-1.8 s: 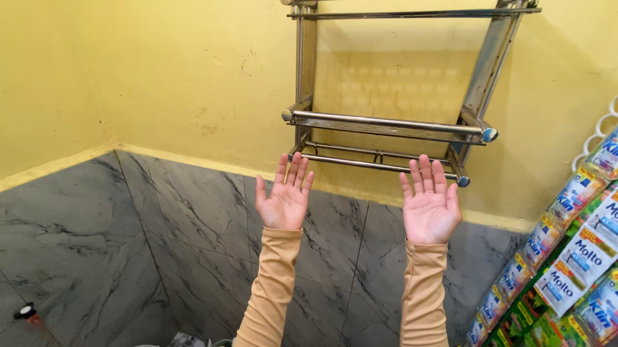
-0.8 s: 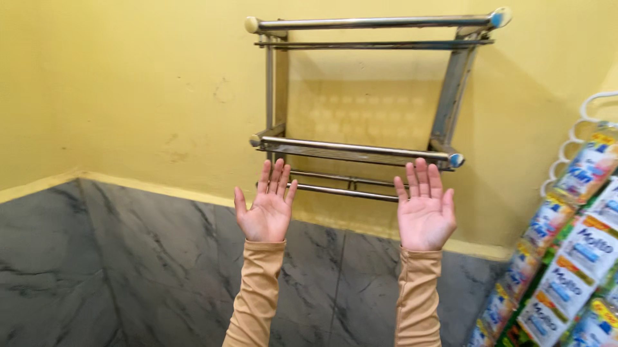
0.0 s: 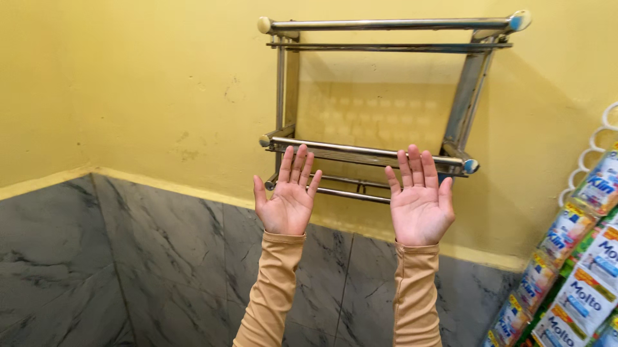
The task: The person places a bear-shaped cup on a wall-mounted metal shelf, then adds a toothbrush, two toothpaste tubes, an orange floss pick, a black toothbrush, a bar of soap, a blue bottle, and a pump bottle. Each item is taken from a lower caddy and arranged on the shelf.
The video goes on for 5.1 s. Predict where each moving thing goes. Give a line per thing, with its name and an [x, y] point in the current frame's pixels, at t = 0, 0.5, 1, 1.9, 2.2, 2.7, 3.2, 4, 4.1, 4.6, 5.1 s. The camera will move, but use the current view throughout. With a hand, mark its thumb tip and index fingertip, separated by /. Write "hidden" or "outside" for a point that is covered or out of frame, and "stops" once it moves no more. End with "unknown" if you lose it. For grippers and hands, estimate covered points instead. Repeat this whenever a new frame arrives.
brown bear-shaped cup: hidden hidden outside outside outside outside outside outside outside [165, 338] [171, 273]
left hand: [253, 174]/[291, 146] [171, 212]/[208, 179] [51, 298]/[98, 253] outside outside outside outside outside outside outside/[152, 342] [150, 288]/[153, 280]
right hand: [450, 176]/[426, 151] [379, 195]/[356, 173] [288, 233]/[268, 219] outside/[198, 338] outside outside outside outside outside outside/[179, 324] [183, 287]/[197, 259]

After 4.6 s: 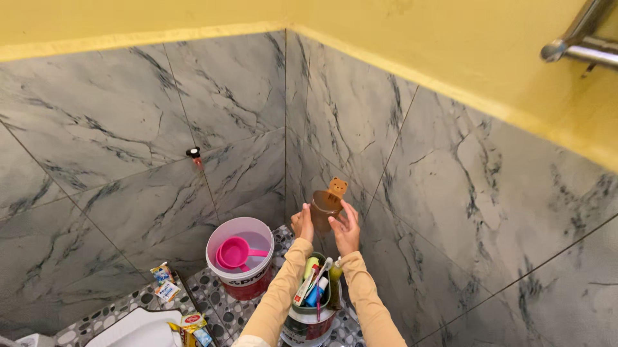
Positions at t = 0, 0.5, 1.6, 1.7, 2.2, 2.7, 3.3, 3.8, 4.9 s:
brown bear-shaped cup: [325, 208] [360, 149] outside outside hidden hidden outside outside outside
left hand: [305, 208]/[309, 207] [335, 156]/[336, 150] outside outside unknown
right hand: [331, 220]/[342, 202] [366, 168]/[387, 144] outside outside unknown

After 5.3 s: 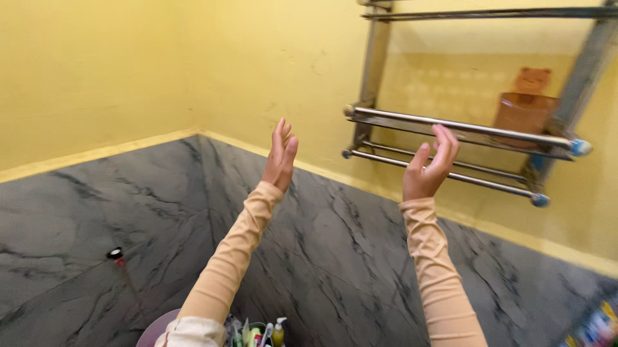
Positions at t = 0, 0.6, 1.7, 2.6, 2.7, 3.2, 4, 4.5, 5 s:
pink toothbrush: hidden outside outside outside outside outside [244, 343] [245, 298] [242, 249]
left hand: [292, 138]/[282, 119] [207, 194]/[207, 176] [224, 305]/[226, 294] [254, 346]/[250, 342] outside/[254, 344] outside/[256, 341] [250, 334]/[256, 330] [248, 296]/[256, 288] [246, 253]/[254, 244]
right hand: [427, 144]/[434, 126] [328, 183]/[332, 171] [279, 288]/[282, 280] outside/[255, 337] outside/[254, 338] outside/[251, 346] [248, 337]/[251, 332] [252, 292]/[254, 285] [255, 249]/[257, 242]

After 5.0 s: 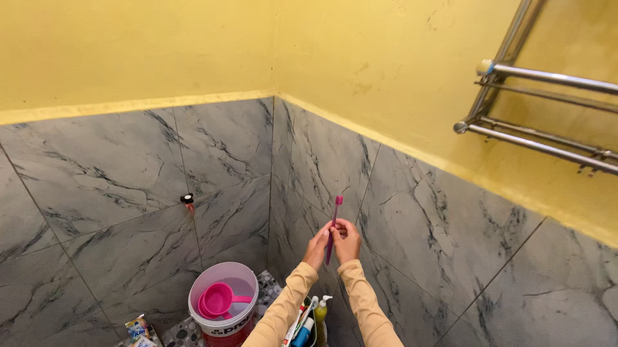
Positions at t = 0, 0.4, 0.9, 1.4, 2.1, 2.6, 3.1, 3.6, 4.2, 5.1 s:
pink toothbrush: [333, 227] [366, 194] [516, 135] outside outside outside outside outside outside outside
left hand: [325, 231]/[332, 223] [351, 202]/[360, 193] [463, 155]/[473, 142] outside outside outside outside outside outside outside
right hand: [333, 228]/[336, 221] [360, 198]/[364, 191] [475, 154]/[480, 142] outside outside outside outside outside outside outside

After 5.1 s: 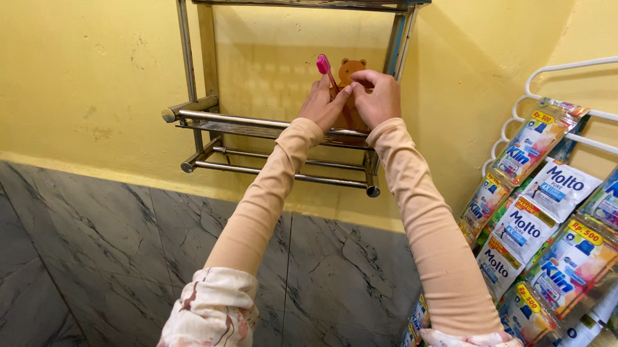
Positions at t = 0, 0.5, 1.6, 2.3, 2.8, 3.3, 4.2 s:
left hand: [349, 88]/[335, 73] [329, 94]/[305, 69] outside [56, 338]/[53, 312] outside outside outside
right hand: [355, 82]/[355, 75] [364, 73]/[359, 65] [106, 205]/[105, 192] [126, 298]/[124, 288] outside/[148, 344] outside outside

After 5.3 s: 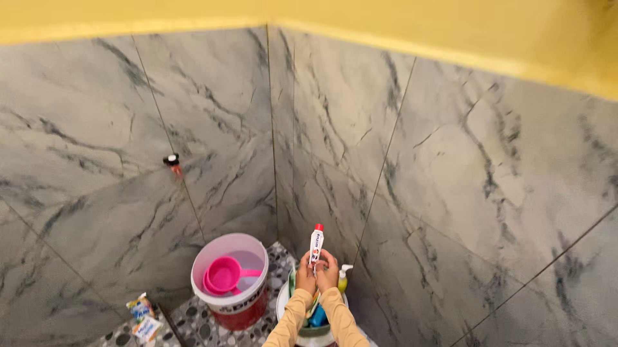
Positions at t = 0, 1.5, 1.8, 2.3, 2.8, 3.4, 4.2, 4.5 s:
white toothpaste tube with red cap: [316, 248] outside hidden hidden hidden hidden hidden hidden
left hand: [310, 264]/[311, 251] [406, 90]/[411, 70] outside unknown
right hand: [317, 256]/[319, 241] [423, 93]/[429, 73] outside unknown

